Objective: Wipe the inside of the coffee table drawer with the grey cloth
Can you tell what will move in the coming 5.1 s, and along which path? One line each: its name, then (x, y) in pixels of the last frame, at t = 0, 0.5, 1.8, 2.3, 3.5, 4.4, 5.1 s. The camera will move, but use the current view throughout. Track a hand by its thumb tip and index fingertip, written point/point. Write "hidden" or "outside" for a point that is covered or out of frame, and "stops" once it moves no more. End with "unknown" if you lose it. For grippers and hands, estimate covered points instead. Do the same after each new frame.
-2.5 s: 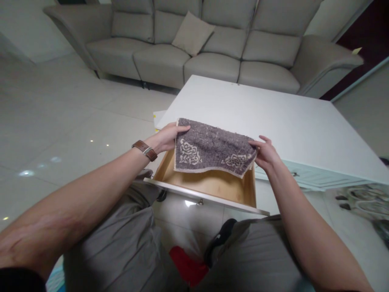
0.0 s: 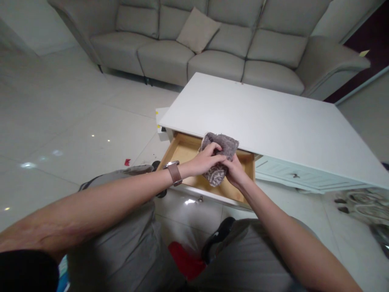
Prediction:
grey patterned cloth: (218, 156) (220, 160) (190, 154) (203, 158) (224, 182) hidden (188, 154)
left hand: (224, 156)/(223, 153) (218, 152)/(219, 150) (191, 166)/(193, 151) (210, 172)/(207, 153) (226, 189)/(228, 180) unknown
right hand: (218, 158)/(220, 146) (229, 153)/(221, 153) (215, 206)/(211, 196) (217, 199)/(211, 192) stops

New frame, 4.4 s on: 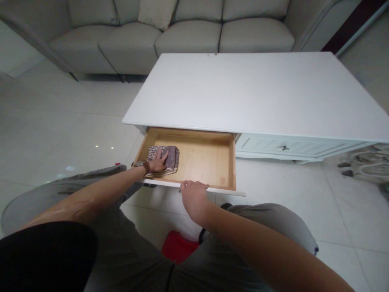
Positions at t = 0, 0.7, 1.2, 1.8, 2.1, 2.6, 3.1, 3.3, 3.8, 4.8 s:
grey patterned cloth: hidden (167, 147) (214, 151) (214, 167) (215, 167) (182, 160) (166, 152) (169, 142) (149, 143) hidden

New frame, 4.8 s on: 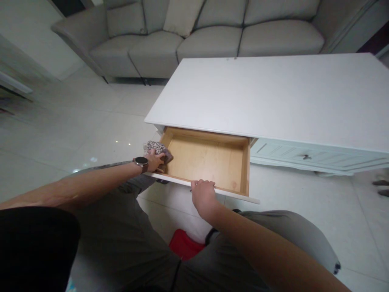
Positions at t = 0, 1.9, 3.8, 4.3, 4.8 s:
grey patterned cloth: hidden (169, 137) (253, 176) (250, 177) (246, 177)

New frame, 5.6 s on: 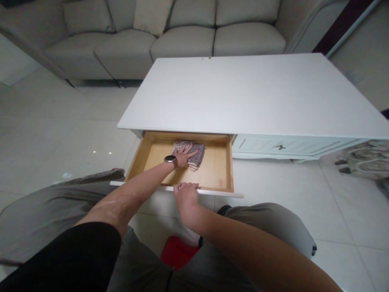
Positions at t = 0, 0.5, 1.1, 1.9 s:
grey patterned cloth: (189, 154) (164, 150) (213, 154) (198, 165)
left hand: (188, 165)/(198, 151) (169, 161)/(168, 145) (220, 167)/(218, 149) (196, 173)/(202, 163)

